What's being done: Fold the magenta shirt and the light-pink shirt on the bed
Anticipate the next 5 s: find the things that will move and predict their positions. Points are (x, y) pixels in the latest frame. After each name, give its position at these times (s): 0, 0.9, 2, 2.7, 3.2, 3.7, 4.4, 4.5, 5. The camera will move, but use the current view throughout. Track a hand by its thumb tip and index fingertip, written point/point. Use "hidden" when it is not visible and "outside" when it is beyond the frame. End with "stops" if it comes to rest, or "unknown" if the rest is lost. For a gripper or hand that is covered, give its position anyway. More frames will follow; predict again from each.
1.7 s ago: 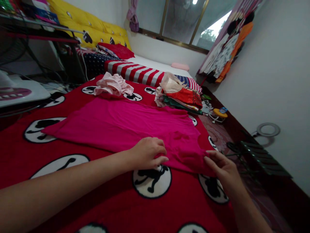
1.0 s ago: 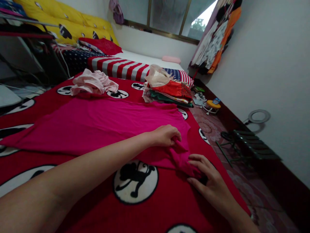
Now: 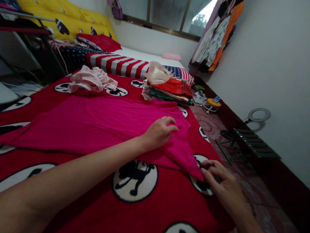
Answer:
magenta shirt: (109, 126) (112, 127) (133, 126) (126, 136) (123, 134) (127, 132) (120, 132) (119, 132) (114, 126)
left hand: (174, 135)/(178, 132) (154, 156)/(157, 155) (127, 129)/(128, 118) (124, 127)/(123, 122) (117, 117)/(114, 108) unknown
right hand: (203, 169)/(209, 181) (174, 145)/(171, 137) unknown

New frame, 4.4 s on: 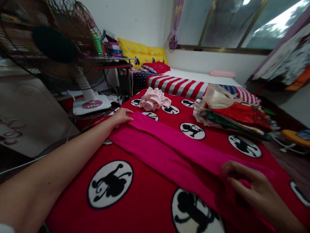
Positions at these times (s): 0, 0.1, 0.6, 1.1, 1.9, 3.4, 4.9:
magenta shirt: (177, 152) (176, 153) (174, 145) (168, 150) (168, 147) (164, 146) (182, 160)
left hand: (134, 121)/(134, 114) (132, 122)/(133, 115) (192, 171)/(203, 163) (235, 216)/(239, 201) (242, 206)/(248, 206) (221, 199)/(233, 188) (137, 125)/(132, 121)
right hand: (227, 176)/(224, 176) (223, 179)/(221, 181) (259, 163)/(256, 165) (274, 177)/(274, 184) (265, 176)/(260, 176) (265, 172)/(264, 175) (230, 177)/(235, 186)

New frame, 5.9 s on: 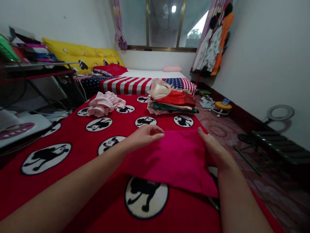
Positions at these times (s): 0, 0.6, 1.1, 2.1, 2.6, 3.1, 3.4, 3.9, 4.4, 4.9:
magenta shirt: (170, 157) (167, 156) (172, 156) (166, 153) stops
left hand: (166, 136)/(165, 136) (146, 127)/(147, 126) (171, 149)/(172, 138) unknown

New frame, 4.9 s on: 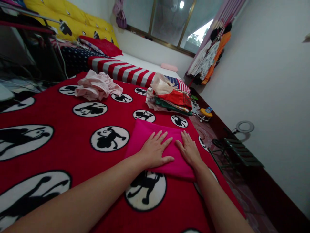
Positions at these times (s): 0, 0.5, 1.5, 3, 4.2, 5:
magenta shirt: (162, 148) (167, 145) (164, 93) (151, 135) (148, 137) (149, 137)
left hand: (174, 159)/(172, 139) (136, 116)/(137, 115) (103, 97)/(114, 103) (150, 132)/(148, 122) (114, 108)/(112, 103) (122, 120)/(124, 118)
right hand: (175, 140)/(179, 132) (142, 144)/(147, 139) (192, 88)/(192, 85) (154, 127)/(158, 118) (168, 125)/(175, 121) (172, 127)/(173, 125)

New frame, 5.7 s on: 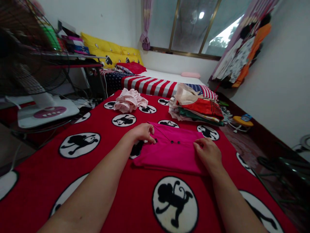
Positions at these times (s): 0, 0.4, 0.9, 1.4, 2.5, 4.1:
magenta shirt: (173, 148) (173, 148) (174, 149) (174, 148) (199, 103) (199, 103)
left hand: (155, 144)/(152, 135) (155, 141)/(153, 136) (148, 142)/(153, 135) (155, 126)/(152, 127) (148, 120)/(148, 122) (130, 107)/(126, 101)
right hand: (195, 142)/(195, 143) (197, 142)/(198, 140) (200, 145)/(205, 147) (196, 140)/(201, 133) (220, 97)/(227, 95) (158, 138)/(155, 138)

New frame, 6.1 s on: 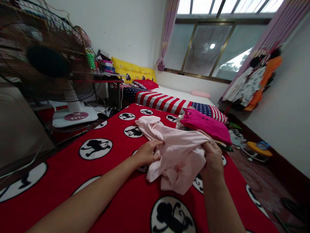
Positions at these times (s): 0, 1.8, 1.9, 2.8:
light-pink shirt: (175, 152) (171, 147) (168, 151) (166, 141)
right hand: (201, 137)/(199, 131) (252, 153)/(261, 155) (242, 149)/(253, 150) (186, 152)/(184, 152)

